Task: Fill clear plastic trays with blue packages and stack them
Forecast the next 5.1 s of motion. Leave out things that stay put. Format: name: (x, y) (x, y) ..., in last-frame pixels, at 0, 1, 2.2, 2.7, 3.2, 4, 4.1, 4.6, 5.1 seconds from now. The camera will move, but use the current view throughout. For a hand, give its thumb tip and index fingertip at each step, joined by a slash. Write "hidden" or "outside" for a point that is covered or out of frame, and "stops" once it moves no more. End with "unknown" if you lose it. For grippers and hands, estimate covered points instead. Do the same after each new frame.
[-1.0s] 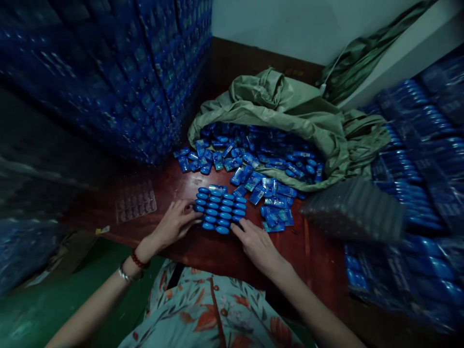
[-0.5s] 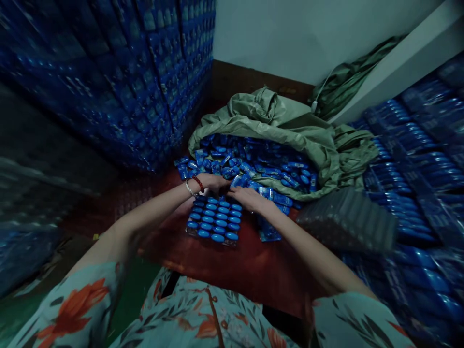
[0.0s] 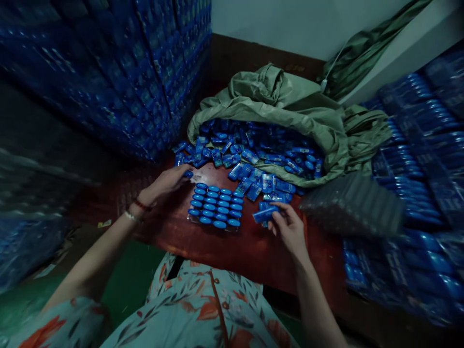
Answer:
clear tray filled with blue packages: (216, 207) (215, 211) (215, 204) (206, 192) (169, 146) hidden hidden hidden hidden
clear plastic tray: (133, 189) (133, 189) (133, 189) (133, 189) (133, 189) (133, 189) (133, 189) (135, 200) (217, 214)
blue package: (188, 175) (190, 219) hidden hidden hidden hidden hidden hidden hidden
blue package: (265, 214) (237, 234) hidden hidden hidden hidden hidden hidden hidden
left hand: (188, 178)/(193, 170) (182, 230)/(195, 228) (210, 202)/(204, 182) unknown
right hand: (270, 210)/(267, 204) (250, 242)/(243, 233) (216, 205)/(223, 187) unknown

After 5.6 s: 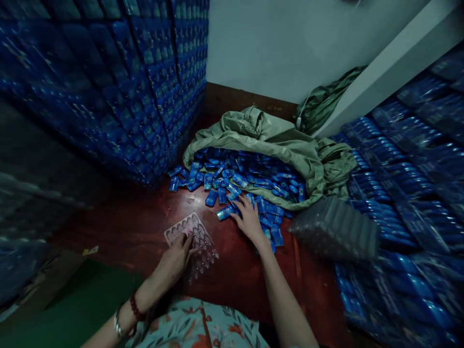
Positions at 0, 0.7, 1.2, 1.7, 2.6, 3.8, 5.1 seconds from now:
clear plastic tray: (191, 246) (207, 246) (203, 244) (203, 244) (203, 246) (199, 246) (196, 253)
blue package: hidden hidden (211, 191) (194, 203) (195, 222) (199, 222) (193, 227)
blue package: (225, 213) (222, 212) (224, 217) (214, 223) (208, 226) (207, 224) (205, 233)
left hand: (192, 247)/(194, 233) (196, 235)/(198, 228) (208, 203)/(215, 196) (193, 206)/(192, 200) (191, 231)/(196, 222) (197, 227)/(204, 226) (164, 222)/(167, 213)
right hand: (232, 212)/(231, 202) (226, 215)/(225, 205) (230, 222)/(224, 212) (223, 227)/(213, 221) (216, 229)/(209, 222) (212, 230)/(206, 222) (235, 222)/(232, 223)

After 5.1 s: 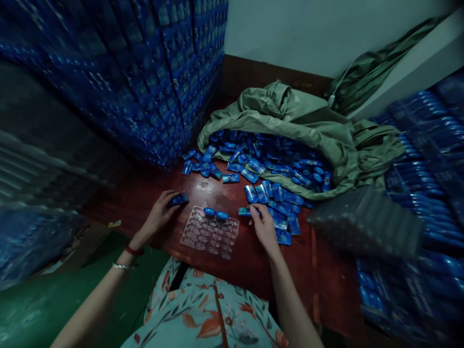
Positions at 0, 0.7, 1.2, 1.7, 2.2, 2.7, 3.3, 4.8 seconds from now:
clear plastic tray: (210, 233) (213, 231) (212, 233) (214, 229) (214, 223) (217, 220) stops
blue package: (179, 199) (205, 220) (208, 220) (209, 216) (210, 208) (209, 205) stops
blue package: (246, 212) (228, 229) (229, 230) (223, 220) (223, 209) (223, 202) stops
blue package: hidden hidden hidden hidden hidden (210, 150) (211, 151) (208, 209)
blue package: hidden hidden hidden hidden (252, 192) (249, 190) (247, 192) (221, 211)
left hand: (180, 203)/(182, 194) (197, 228)/(207, 222) (202, 225)/(210, 225) (205, 220)/(213, 220) (204, 217)/(217, 208) (229, 210)/(235, 195) (219, 173)/(214, 164) (205, 215)/(215, 208)
right hand: (251, 207)/(248, 207) (234, 228)/(234, 221) (233, 236)/(231, 227) (225, 225)/(226, 221) (224, 214)/(220, 212) (251, 191)/(248, 187) (245, 199)/(254, 192) (226, 216)/(221, 207)

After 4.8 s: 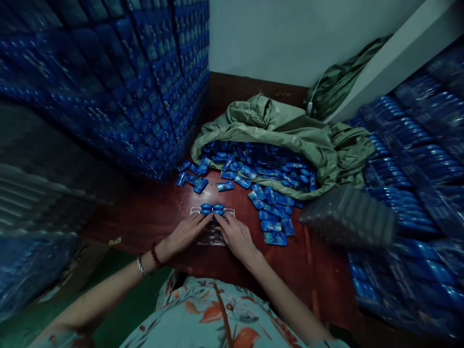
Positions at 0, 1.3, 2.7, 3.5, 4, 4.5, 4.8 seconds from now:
blue package: hidden (180, 236) (208, 222) stops
blue package: hidden (242, 229) (218, 224) stops
blue package: (200, 186) (200, 186) (200, 186) (184, 238) (206, 232) (208, 227) (207, 226)
blue package: hidden hidden hidden (244, 217) (219, 231) stops
left hand: (204, 224)/(212, 217) (177, 228)/(176, 225) (194, 209)/(199, 203) (181, 241)/(180, 236) (200, 240)/(211, 235) (207, 237)/(213, 235) (193, 205)/(197, 200)
right hand: (223, 224)/(218, 215) (242, 233)/(239, 226) (220, 219)/(224, 218) (246, 218)/(243, 212) (224, 236)/(215, 234) (220, 235)/(216, 232) (242, 219)/(238, 212)

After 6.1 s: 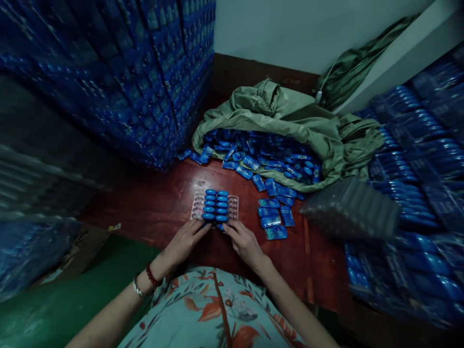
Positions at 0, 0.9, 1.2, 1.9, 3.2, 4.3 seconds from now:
blue package: hidden hidden (218, 163) (217, 168) (198, 188) (199, 190)
blue package: hidden (244, 198) (241, 191) (244, 185) (237, 216) (233, 201)
left hand: (198, 233)/(214, 225) (212, 213)/(217, 196) (209, 211)/(214, 195) (218, 175)/(224, 169) (198, 189)/(204, 185) (196, 192)/(208, 190)
right hand: (230, 231)/(218, 225) (247, 204)/(250, 191) (244, 186)/(244, 175) (244, 187)/(234, 179) (240, 219)/(239, 216) (239, 200)/(236, 200)

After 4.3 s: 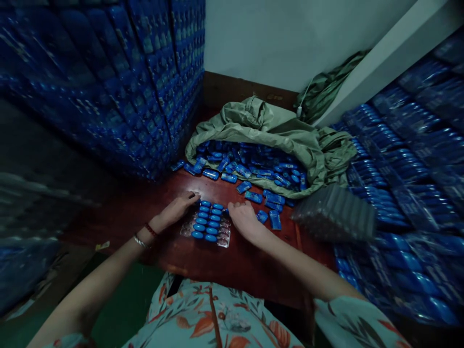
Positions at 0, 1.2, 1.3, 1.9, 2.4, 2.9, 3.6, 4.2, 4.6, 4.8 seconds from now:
blue package: hidden (189, 178) (178, 190) (191, 212) (191, 209) stops
blue package: hidden (247, 226) (238, 221) (228, 217) (228, 213) stops
blue package: hidden hidden (178, 166) (178, 166) (178, 166) (176, 165) (170, 211) (186, 213) stops
blue package: hidden (248, 213) (248, 213) (248, 213) (248, 213) (243, 229) (226, 224) (224, 220) (225, 216) (225, 216)
left hand: (190, 203)/(202, 200) (187, 178)/(189, 177) (175, 191)/(176, 188) (184, 216)/(194, 213) (186, 216)/(198, 212) (182, 168)/(184, 161) (171, 212)/(167, 206) (179, 219)/(191, 214) unknown
right hand: (233, 210)/(230, 209) (247, 228)/(244, 222) (242, 225)/(236, 220) (230, 219)/(224, 218) (243, 223)/(235, 210) (251, 229)/(240, 218) (229, 228)/(223, 221) (230, 227)/(218, 214) (251, 224)/(249, 214) (261, 225)/(267, 220)

